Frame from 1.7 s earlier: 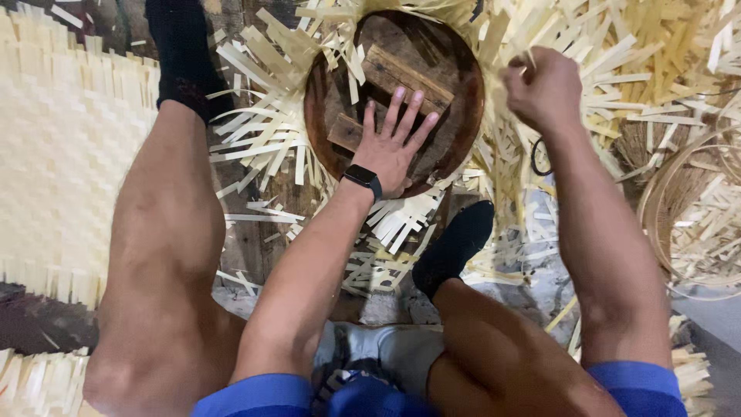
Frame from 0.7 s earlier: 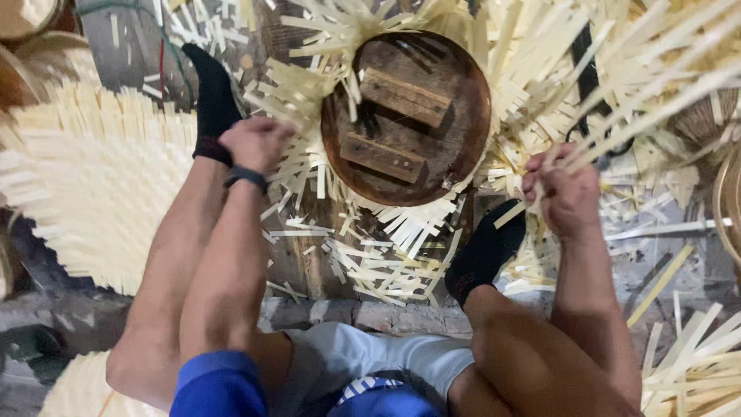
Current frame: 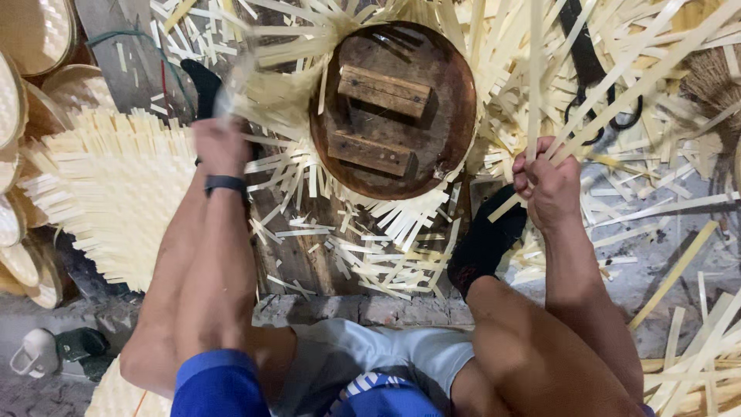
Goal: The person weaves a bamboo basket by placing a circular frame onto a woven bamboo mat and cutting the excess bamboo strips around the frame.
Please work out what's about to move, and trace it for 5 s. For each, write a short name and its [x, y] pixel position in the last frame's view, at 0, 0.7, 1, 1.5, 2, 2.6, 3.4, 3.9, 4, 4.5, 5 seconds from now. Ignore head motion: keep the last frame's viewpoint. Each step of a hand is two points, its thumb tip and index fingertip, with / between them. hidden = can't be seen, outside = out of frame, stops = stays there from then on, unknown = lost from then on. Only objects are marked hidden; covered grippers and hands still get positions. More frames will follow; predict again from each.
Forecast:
round wooden mold in woven bamboo basket frame: [393, 110] [393, 110] [393, 110] [393, 110] [393, 110] [393, 110] [393, 110] [393, 119] [393, 118] [406, 118] [412, 120]
large black scissors: [591, 72] [591, 72] [591, 72] [591, 72] [591, 72] [591, 72] [591, 72] [588, 102] [585, 137] [519, 115] [523, 89]
bunch of long bamboo strips: [596, 116] [579, 116] [578, 116] [569, 120] outside [704, 381] hidden hidden hidden hidden hidden
few pale bamboo strips: [232, 87] [282, 119] [202, 79] [130, 169] hidden hidden hidden hidden hidden hidden hidden
left hand: [239, 120]/[222, 120] [289, 140]/[282, 143] [217, 101]/[208, 103] [59, 132]/[67, 132] [525, 232]/[518, 184] [259, 127]/[240, 115] [297, 162]/[290, 162] [408, 187]/[400, 120] [408, 186]/[410, 132] [451, 171]/[440, 132] [453, 171]/[444, 138]
right hand: [529, 159]/[529, 152] [524, 161]/[522, 154] [526, 162]/[526, 154] [508, 169]/[498, 163] [739, 262]/[714, 261] [639, 410]/outside [589, 132]/[619, 118] [577, 160]/[592, 141] [559, 180]/[578, 171] [521, 157]/[548, 154] [540, 123]/[563, 120]

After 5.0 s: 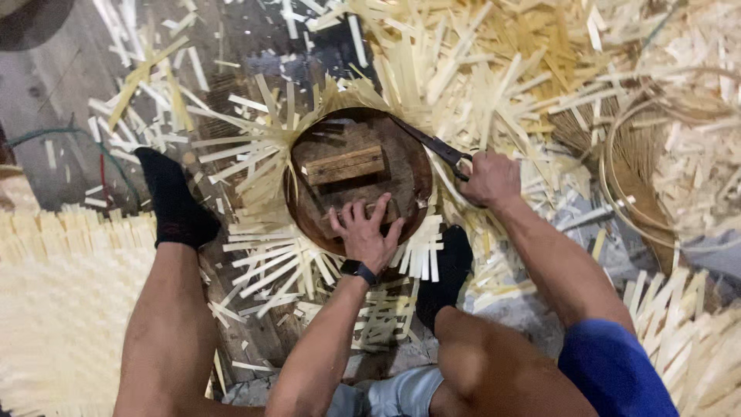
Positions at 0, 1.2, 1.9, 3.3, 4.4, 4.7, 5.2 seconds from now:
round wooden mold in woven bamboo basket frame: [359, 182] [365, 189] [357, 195] [355, 201] [355, 201] [349, 203] [342, 207]
large black scissors: [442, 149] [429, 141] [445, 145] [422, 151] [435, 165] [422, 156] [394, 150]
left hand: [401, 220]/[388, 193] [406, 186]/[340, 173] [395, 230]/[355, 171] [354, 235]/[380, 211] [360, 241]/[385, 212] [349, 245]/[372, 225] [388, 183]/[314, 191]
right hand: [461, 174]/[477, 170] [450, 168]/[475, 155] [464, 169]/[487, 167] [453, 165]/[463, 160] [457, 189]/[478, 185] [445, 184]/[466, 172] [427, 179]/[446, 161]

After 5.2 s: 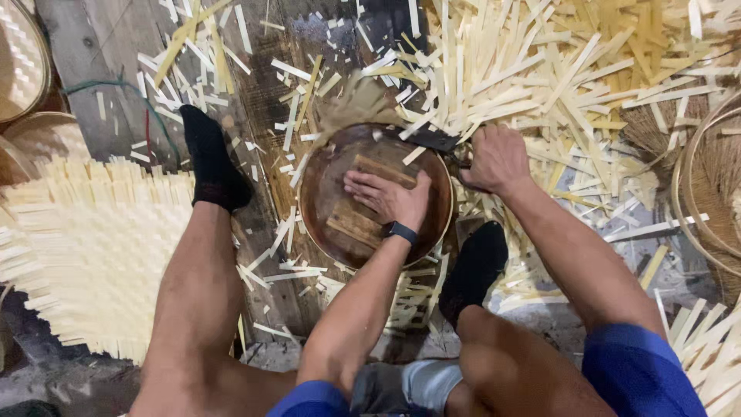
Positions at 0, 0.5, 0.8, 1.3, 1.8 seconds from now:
large black scissors: [438, 141] [440, 142] [456, 142] [473, 158] [464, 151]
left hand: [424, 171]/[347, 174] [434, 200]/[370, 165] [432, 216]/[383, 164] [426, 228]/[388, 167] [414, 240]/[397, 172]
right hand: [468, 169]/[490, 151] [469, 169]/[489, 154] [482, 167]/[507, 156] [480, 183]/[512, 162] [487, 175]/[509, 155]

